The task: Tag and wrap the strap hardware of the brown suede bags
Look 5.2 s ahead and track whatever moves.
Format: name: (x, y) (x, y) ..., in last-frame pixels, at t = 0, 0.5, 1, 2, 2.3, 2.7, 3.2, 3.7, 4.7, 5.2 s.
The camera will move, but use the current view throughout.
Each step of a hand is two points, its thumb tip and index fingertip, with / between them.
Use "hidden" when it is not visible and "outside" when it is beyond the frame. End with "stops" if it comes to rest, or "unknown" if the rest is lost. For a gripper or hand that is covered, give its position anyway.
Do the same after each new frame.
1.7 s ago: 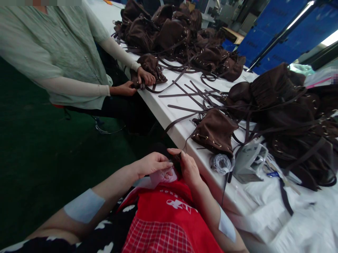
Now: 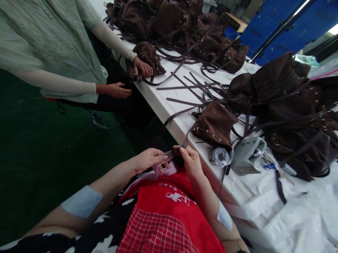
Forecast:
strap in clear plastic sleeve: (169, 156) (168, 156) (170, 155) (175, 145) (179, 137) (187, 133) (186, 138) (178, 151) (181, 152) (195, 161)
left hand: (171, 158)/(168, 163) (171, 160)/(171, 160) (172, 163)/(175, 160) (176, 140)/(176, 149) (180, 133)/(178, 138) (191, 130)/(188, 131) (191, 128)/(190, 135) (175, 152)/(175, 164) (179, 139)/(185, 145) (200, 153)/(196, 156)
right hand: (179, 149)/(174, 148) (178, 149)/(173, 149) (177, 149)/(178, 155) (181, 143)/(178, 145) (181, 143)/(178, 145) (180, 146)/(178, 148) (181, 144)/(174, 146) (187, 141)/(181, 143) (182, 154)/(180, 147) (199, 155)/(194, 165)

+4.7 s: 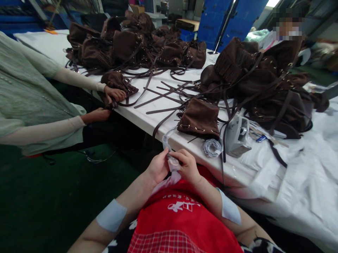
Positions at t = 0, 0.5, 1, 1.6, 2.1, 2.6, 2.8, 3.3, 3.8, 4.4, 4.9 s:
strap in clear plastic sleeve: (172, 159) (187, 162) (190, 165) (192, 160) (192, 159) (193, 159) (193, 156) (193, 160) (192, 163) (198, 157) (199, 156)
left hand: (167, 147)/(173, 151) (188, 153)/(187, 157) (191, 159)/(189, 161) (187, 154)/(187, 159) (188, 155)/(186, 159) (190, 154)/(190, 159) (187, 152)/(188, 155) (190, 155)/(188, 156) (193, 158)/(190, 163) (197, 155)/(195, 156) (197, 156)/(194, 155)
right hand: (173, 160)/(168, 154) (188, 155)/(188, 166) (194, 157)/(190, 161) (191, 163)/(190, 163) (187, 160)/(189, 165) (188, 162)/(187, 166) (189, 161)/(189, 163) (186, 166)/(187, 168) (185, 168)/(186, 169) (200, 160)/(194, 158) (196, 161)/(196, 160)

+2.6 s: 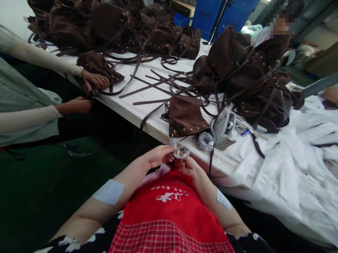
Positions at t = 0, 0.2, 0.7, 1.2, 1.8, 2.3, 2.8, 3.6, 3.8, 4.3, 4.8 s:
strap in clear plastic sleeve: (181, 152) (181, 149) (180, 153) (179, 156) (185, 150) (186, 149) (190, 143) (198, 142) (199, 142) (198, 145) (197, 141)
left hand: (177, 147)/(177, 152) (175, 145)/(175, 148) (178, 148)/(176, 149) (180, 151)/(177, 156) (184, 148)/(182, 149) (184, 149)/(182, 148) (186, 149)/(182, 153) (195, 148)/(193, 143) (197, 148)/(198, 146) (199, 148)/(195, 147) (199, 143)/(195, 143)
right hand: (175, 155)/(175, 158) (176, 154)/(177, 156) (173, 159)/(174, 161) (173, 161)/(173, 162) (187, 153)/(181, 152) (183, 154)/(184, 153) (195, 147)/(190, 151) (207, 141)/(201, 148) (205, 140)/(199, 147) (248, 129)/(244, 131) (237, 124)/(238, 126)

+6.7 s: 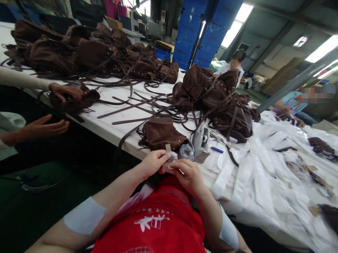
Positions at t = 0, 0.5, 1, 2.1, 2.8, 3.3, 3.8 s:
left hand: (173, 155)/(171, 161) (172, 165)/(173, 166) (173, 168)/(172, 170) (174, 158)/(173, 156) (173, 159)/(174, 157) (173, 160)/(175, 158) (172, 157)/(174, 155)
right hand: (175, 168)/(168, 167) (171, 158)/(174, 159) (173, 162)/(170, 162) (208, 147)/(206, 151) (202, 158)/(202, 162) (173, 162)/(175, 169) (171, 162)/(171, 164)

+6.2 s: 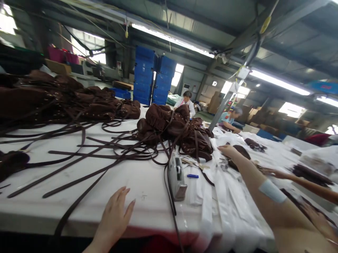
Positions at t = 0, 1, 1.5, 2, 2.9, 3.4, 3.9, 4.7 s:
brown suede fringed bag: (178, 128) (175, 126) (162, 127) (108, 248) outside (110, 242) outside (143, 247)
right hand: (216, 145)/(217, 145) (174, 134)/(176, 130) (170, 126)/(171, 129) outside (130, 233)/(131, 222) (133, 246)/(132, 228) outside (149, 243)/(149, 236)

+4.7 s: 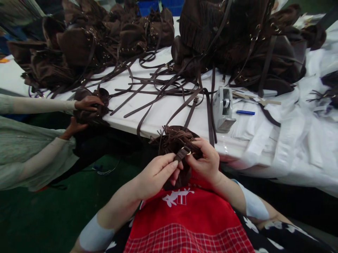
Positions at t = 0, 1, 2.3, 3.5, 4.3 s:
brown suede fringed bag: (176, 155) (182, 142) (181, 151) (173, 143) (173, 144)
blue lighter: (246, 112) (241, 112) (202, 143) (211, 145) (206, 147)
left hand: (179, 163)/(180, 173) (190, 154)/(189, 155) (188, 147)/(191, 152) (194, 152)/(195, 153) (195, 152)/(196, 152)
right hand: (188, 152)/(188, 148) (251, 113)/(242, 114) (199, 150)/(197, 149) (208, 141)/(211, 155) (205, 143)/(207, 155)

